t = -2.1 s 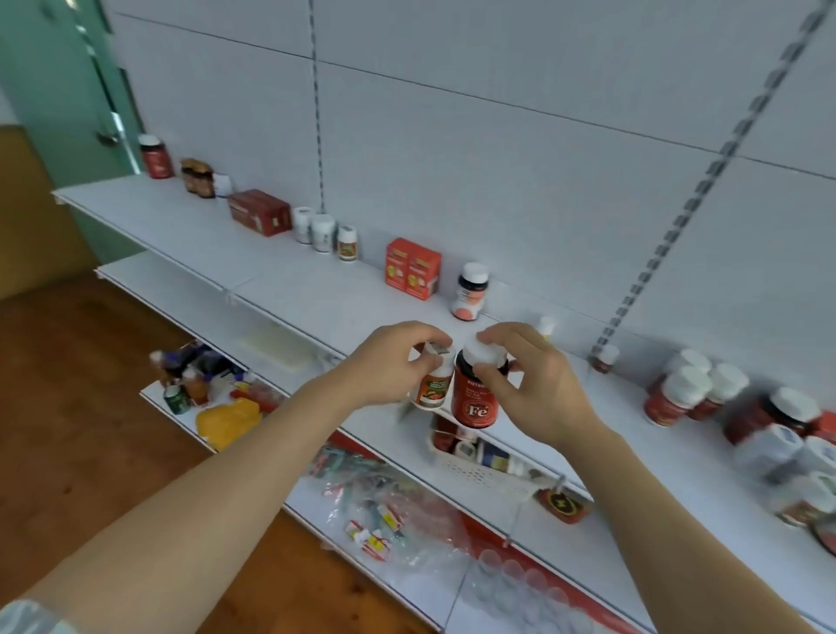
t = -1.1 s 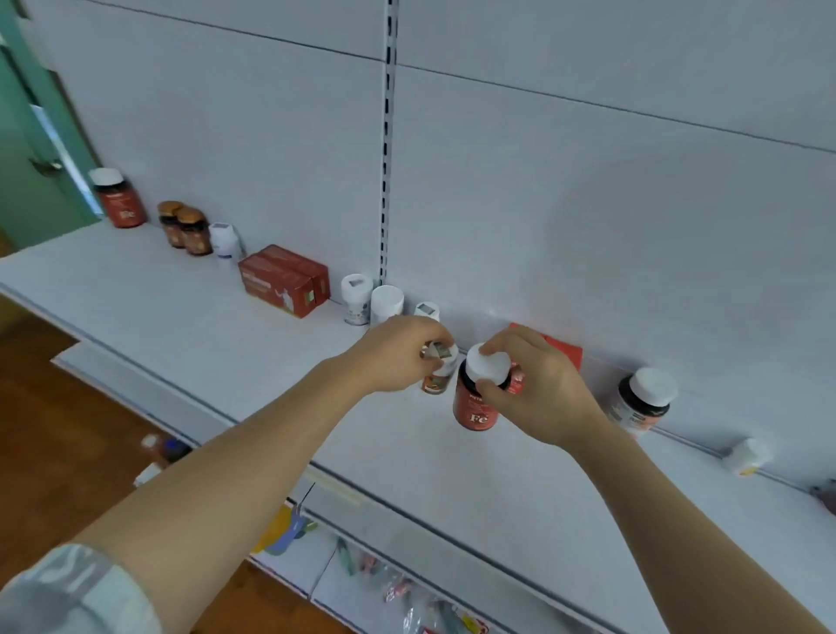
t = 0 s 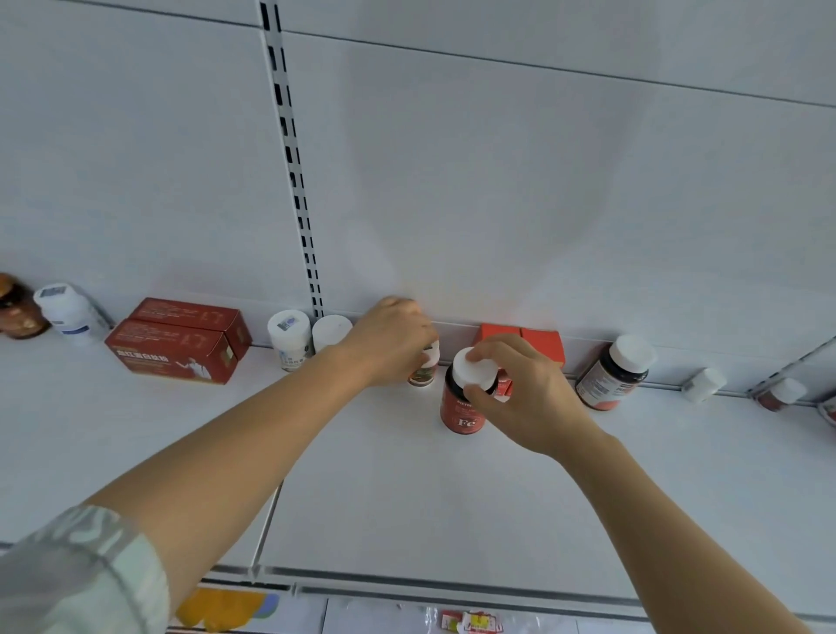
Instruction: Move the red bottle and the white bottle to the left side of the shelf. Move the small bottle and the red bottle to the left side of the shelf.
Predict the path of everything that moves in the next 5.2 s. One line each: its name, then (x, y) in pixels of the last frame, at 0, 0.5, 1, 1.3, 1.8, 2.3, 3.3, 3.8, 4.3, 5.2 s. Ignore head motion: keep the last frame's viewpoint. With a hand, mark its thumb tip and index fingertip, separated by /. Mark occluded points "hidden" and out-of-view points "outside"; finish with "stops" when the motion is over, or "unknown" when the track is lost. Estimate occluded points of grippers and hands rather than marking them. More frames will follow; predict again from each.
red Fe bottle with white cap: (466, 393) (463, 389) (467, 389) (436, 381) (197, 427) outside outside outside stops
left hand: (429, 352)/(430, 341) (417, 341)/(419, 341) (421, 344)/(424, 333) (390, 343)/(384, 318) (89, 405)/(92, 374) outside outside outside outside (32, 529)/(82, 439)
right hand: (473, 387)/(473, 359) (470, 383)/(469, 355) (474, 384)/(473, 355) (443, 377)/(441, 346) (189, 424)/(177, 388) outside outside outside outside (50, 628)/(171, 545)

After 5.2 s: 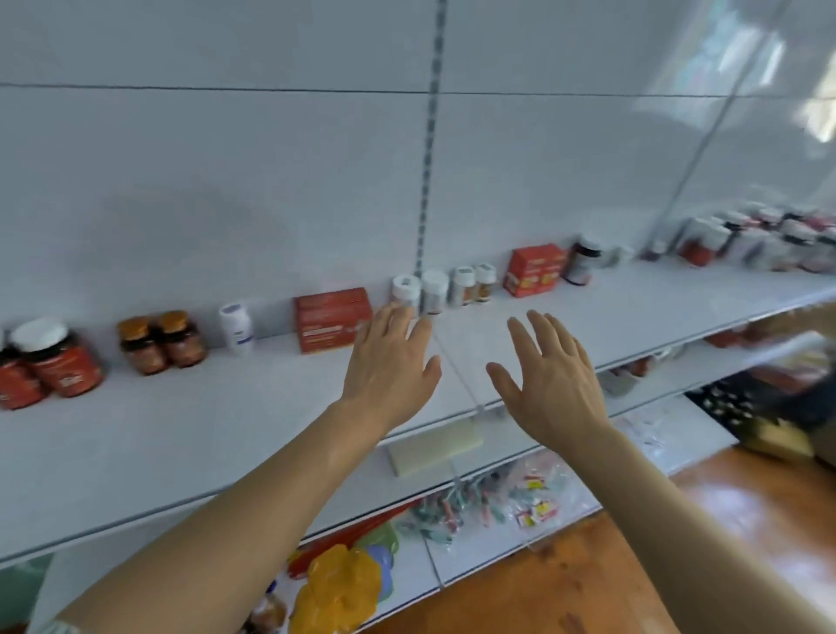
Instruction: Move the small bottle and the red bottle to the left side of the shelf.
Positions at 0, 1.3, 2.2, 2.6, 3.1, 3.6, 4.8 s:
small white bottle with green and orange label: hidden (760, 261) (760, 261) (761, 267) (779, 258) (764, 271) (617, 272)
black bottle with pink and white label: hidden (795, 250) (795, 250) (798, 250) (818, 243) (791, 252) (614, 255)
left hand: (435, 353)/(423, 314) outside/(833, 255) (789, 252)/(778, 241) (782, 251)/(775, 244) (797, 240)/(795, 233) (781, 253)/(776, 245) (621, 263)/(615, 251)
right hand: (494, 362)/(516, 319) outside (828, 237)/(819, 224) (810, 240)/(806, 234) (826, 226)/(815, 219) (799, 235)/(786, 226) (624, 247)/(614, 236)

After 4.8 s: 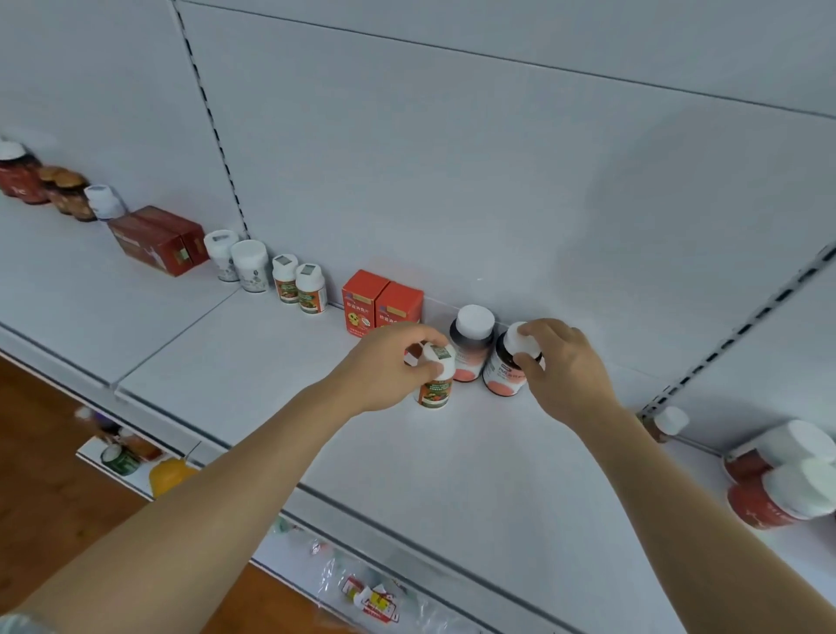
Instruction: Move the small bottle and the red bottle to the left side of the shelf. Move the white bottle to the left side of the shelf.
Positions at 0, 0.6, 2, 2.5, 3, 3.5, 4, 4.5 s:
small white bottle with green and orange label: (436, 376) (410, 380) (283, 305) (279, 302) (279, 301) (271, 293) stops
left hand: (436, 365)/(447, 343) (402, 368)/(416, 346) (260, 288)/(280, 281) (262, 283)/(267, 280) (262, 280)/(270, 279) (305, 314)/(314, 300) (560, 558)/(568, 501) outside
right hand: (526, 359)/(526, 334) (523, 356)/(521, 336) (293, 331)/(304, 311) (281, 328)/(297, 308) (288, 339)/(309, 317) (332, 387)/(360, 357) outside outside

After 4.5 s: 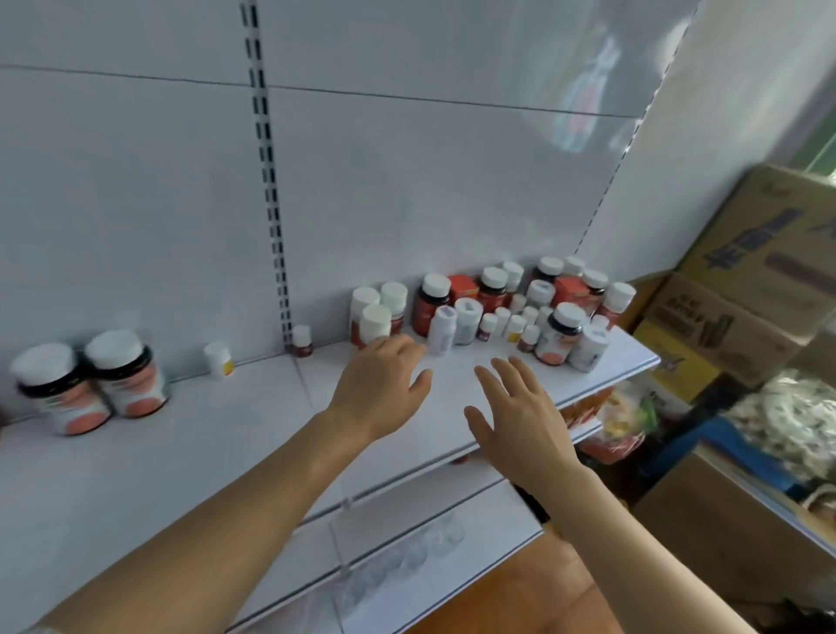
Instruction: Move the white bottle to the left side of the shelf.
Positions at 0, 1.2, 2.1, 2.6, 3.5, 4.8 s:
slim white bottle with blue label: (441, 329) (454, 324) (447, 340) (350, 405) outside outside
wide white bottle with grey print: (465, 322) (466, 320) (474, 328) (392, 384) outside outside
left hand: (428, 367)/(421, 347) (453, 320)/(451, 307) (442, 323)/(438, 308) (343, 376)/(338, 358) outside outside
right hand: (468, 404)/(482, 361) (472, 318)/(472, 308) (472, 311)/(467, 299) (383, 367)/(380, 353) outside outside

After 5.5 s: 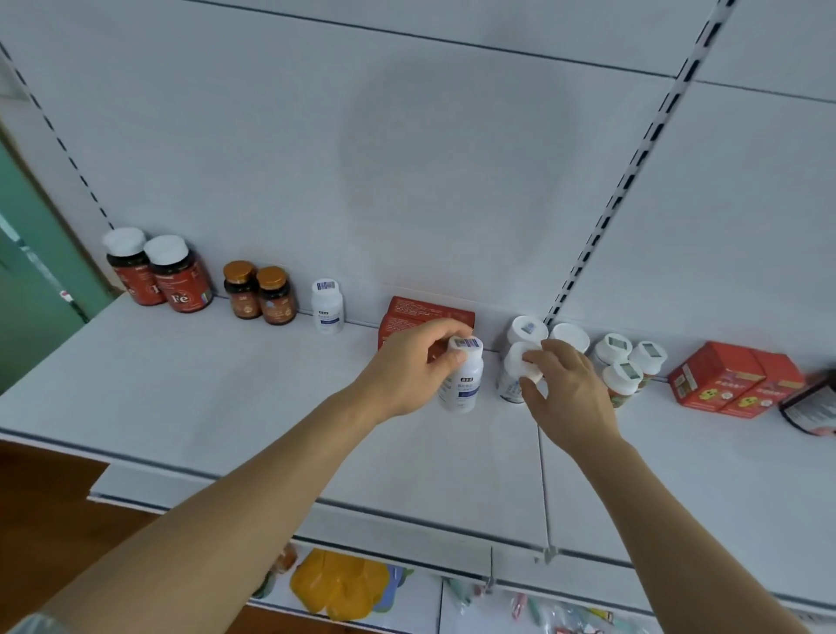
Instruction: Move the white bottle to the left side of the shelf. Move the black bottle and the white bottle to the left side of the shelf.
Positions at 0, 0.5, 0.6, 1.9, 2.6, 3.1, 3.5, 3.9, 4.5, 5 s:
slim white bottle with blue label: (461, 375) (437, 372) (424, 368) (346, 313) (353, 309) stops
left hand: (460, 351)/(469, 334) (439, 346)/(443, 313) (432, 340)/(432, 307) (284, 312)/(284, 300) (299, 303)/(305, 286) (480, 355)/(484, 326) outside outside outside outside
right hand: (531, 383)/(532, 360) (463, 351)/(452, 331) (446, 351)/(440, 332) (362, 312)/(365, 302) (359, 310)/(368, 295) (531, 401)/(568, 374) outside outside outside outside

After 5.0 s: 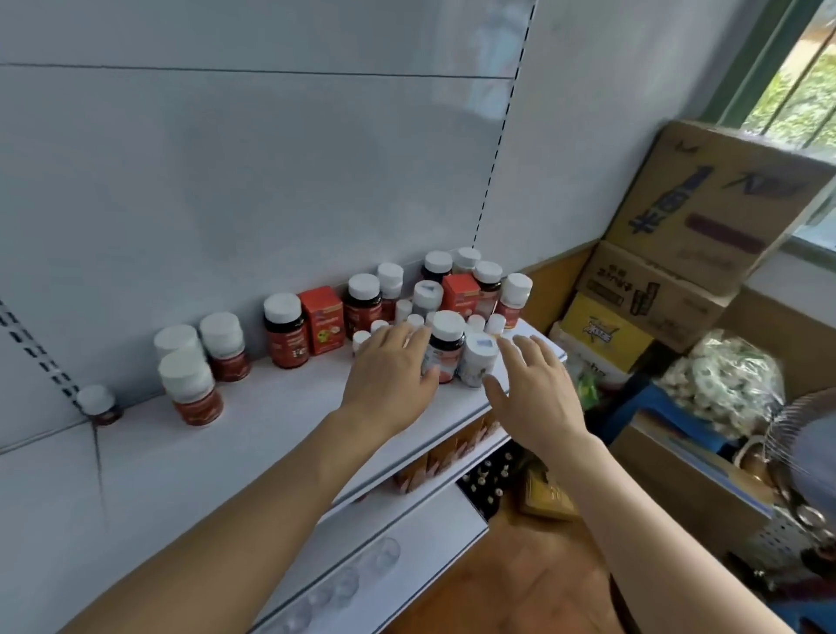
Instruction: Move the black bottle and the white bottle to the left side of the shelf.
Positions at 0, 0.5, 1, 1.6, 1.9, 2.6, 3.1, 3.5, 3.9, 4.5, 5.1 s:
black bottle with pink and white label: (444, 346) (449, 344) (458, 363) (283, 501) outside outside outside outside outside outside outside
wide white bottle with grey print: (477, 359) (480, 356) (505, 347) (346, 463) (156, 588) outside outside outside outside outside hidden
left hand: (435, 362)/(426, 326) (457, 335)/(451, 312) (465, 317)/(454, 305) (271, 444)/(249, 417) outside outside outside outside outside outside unknown
right hand: (487, 375)/(503, 335) (487, 360)/(483, 342) (509, 326)/(492, 311) (339, 436)/(322, 421) (133, 570)/(109, 545) outside outside outside outside outside unknown

